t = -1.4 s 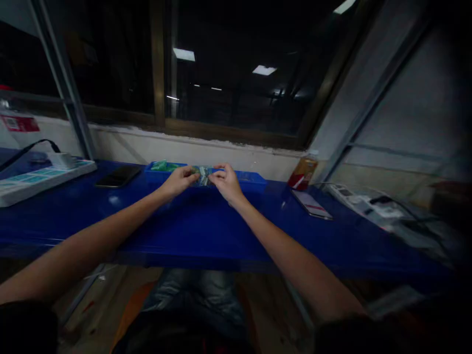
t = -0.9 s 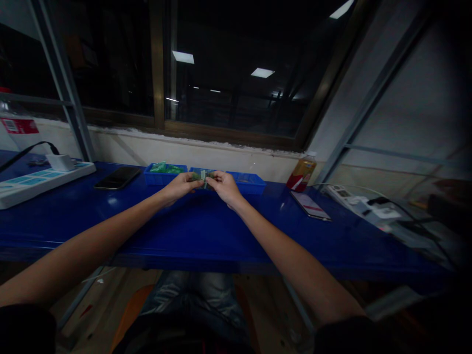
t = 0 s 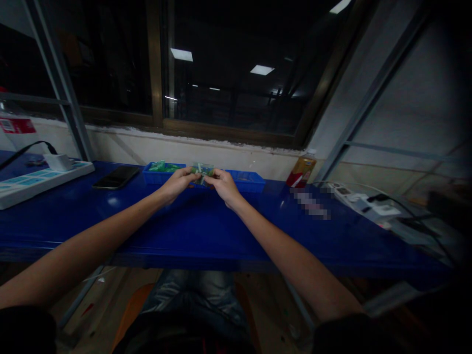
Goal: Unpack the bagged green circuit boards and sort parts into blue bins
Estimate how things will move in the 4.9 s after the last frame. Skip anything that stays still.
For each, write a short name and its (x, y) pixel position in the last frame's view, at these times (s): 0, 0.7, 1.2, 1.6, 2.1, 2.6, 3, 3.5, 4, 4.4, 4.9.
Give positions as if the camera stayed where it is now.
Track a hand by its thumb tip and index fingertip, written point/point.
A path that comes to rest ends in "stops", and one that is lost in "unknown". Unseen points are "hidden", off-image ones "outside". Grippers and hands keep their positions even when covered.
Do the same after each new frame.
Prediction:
small bagged green circuit board: (201, 173) (199, 178) (196, 181) (196, 183) (204, 177) (192, 173) (153, 158) hidden hidden hidden hidden
blue plastic bin: (204, 185) (204, 185) (204, 185) (204, 185) (204, 185) (204, 185) (204, 185) (204, 185) (204, 185) (207, 175) (211, 188)
right hand: (204, 178)/(205, 179) (207, 176)/(207, 183) (201, 183)/(197, 184) (207, 187)/(194, 186) (206, 170)/(204, 181) (201, 185)/(195, 176) (210, 179)/(210, 180) (231, 170)/(229, 170) (246, 172)/(244, 171) (225, 179)/(225, 172) (214, 179)/(216, 173)

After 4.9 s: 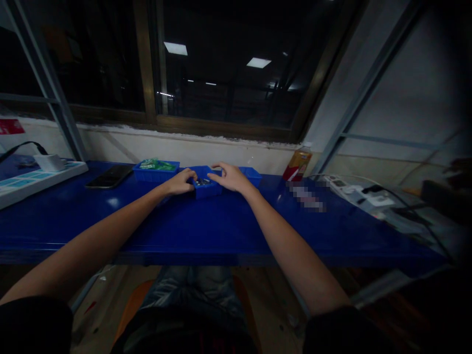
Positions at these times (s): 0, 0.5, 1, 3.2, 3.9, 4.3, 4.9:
blue plastic bin: (206, 184) (205, 186) (204, 187) (193, 178) (186, 182) stops
bunch of small metal parts: (203, 182) (207, 183) (203, 183) hidden (190, 190) stops
left hand: (193, 187)/(196, 183) (200, 187)/(201, 186) (200, 181)/(197, 184) (193, 166)/(197, 171) (181, 156)/(183, 161) (199, 169)/(196, 176) (200, 171)/(200, 177)
right hand: (210, 175)/(212, 169) (214, 185)/(216, 188) (211, 185)/(212, 187) (197, 175)/(200, 163) (197, 175)/(193, 167) stops

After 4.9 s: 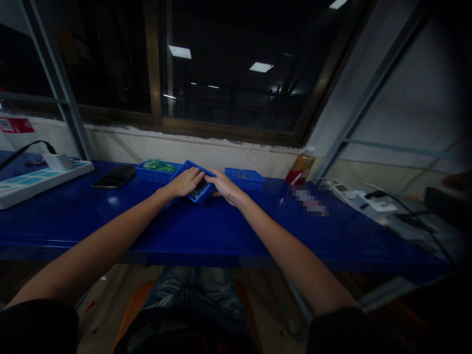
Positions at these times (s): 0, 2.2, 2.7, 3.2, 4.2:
blue plastic bin: (195, 184) (203, 173) (199, 174) (199, 174) (205, 170)
bunch of small metal parts: (197, 192) hidden hidden (198, 205) (195, 201)
right hand: (204, 177)/(200, 169) (198, 177)/(209, 174) (193, 184)/(204, 173) (194, 186)/(204, 171) (223, 162)/(222, 159)

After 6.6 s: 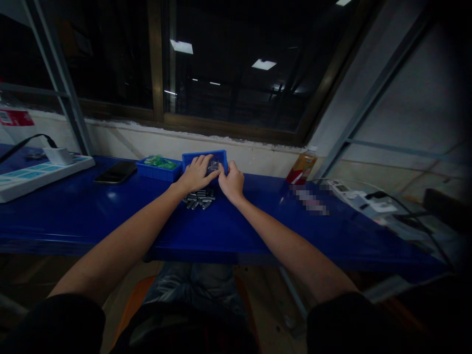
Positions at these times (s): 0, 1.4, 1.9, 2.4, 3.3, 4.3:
blue plastic bin: (205, 162) (240, 150) (251, 178) (242, 176) (249, 178) (249, 178)
bunch of empty clear bags: (214, 165) (209, 168) (199, 182) (203, 186) (204, 188) (194, 187)
left hand: (218, 172)/(213, 156) (205, 172)/(208, 167) (192, 185)/(199, 179) unknown
right hand: (221, 164)/(224, 170) (255, 152)/(255, 160) (265, 178)/(267, 179) (235, 170)/(242, 164) (220, 172)/(220, 172) (218, 173)/(220, 176)

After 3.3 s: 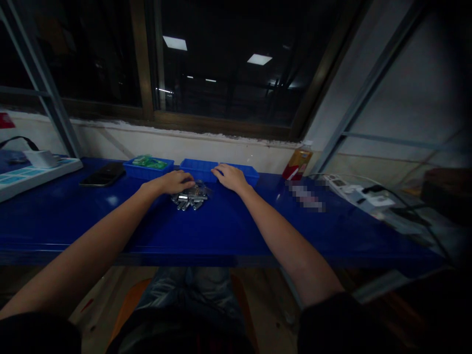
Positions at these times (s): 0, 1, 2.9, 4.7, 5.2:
bunch of empty clear bags: (198, 188) (187, 187) (187, 187) hidden hidden
bunch of bagged green circuit boards: (148, 162) (150, 160) (157, 163) (193, 190) (193, 190)
left hand: (194, 181)/(194, 181) (167, 166)/(172, 161) (162, 169)/(155, 161) unknown

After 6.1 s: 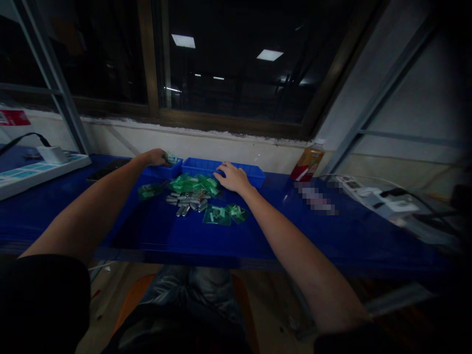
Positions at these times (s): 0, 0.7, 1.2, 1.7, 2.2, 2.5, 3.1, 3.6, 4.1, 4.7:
small bagged green circuit board: (171, 158) (190, 163) (176, 160) (189, 172) (196, 170) (197, 169) (196, 166) (196, 159) stops
left hand: (168, 167)/(166, 165) (194, 172)/(192, 171) (179, 163)/(180, 149) (190, 159)/(188, 157) (191, 158)/(187, 163) (189, 158)/(188, 165) (187, 152)/(190, 169) (190, 160)/(189, 158) (190, 161)/(190, 162) (186, 148)/(191, 160)
right hand: (214, 173)/(216, 171) (214, 169)/(216, 172) (215, 168)/(216, 172) (201, 167)/(201, 171) (202, 162)/(202, 167) (204, 159)/(207, 166) (203, 161)/(207, 167) (205, 159)/(208, 158) (201, 167)/(200, 165) (205, 166)/(196, 161)

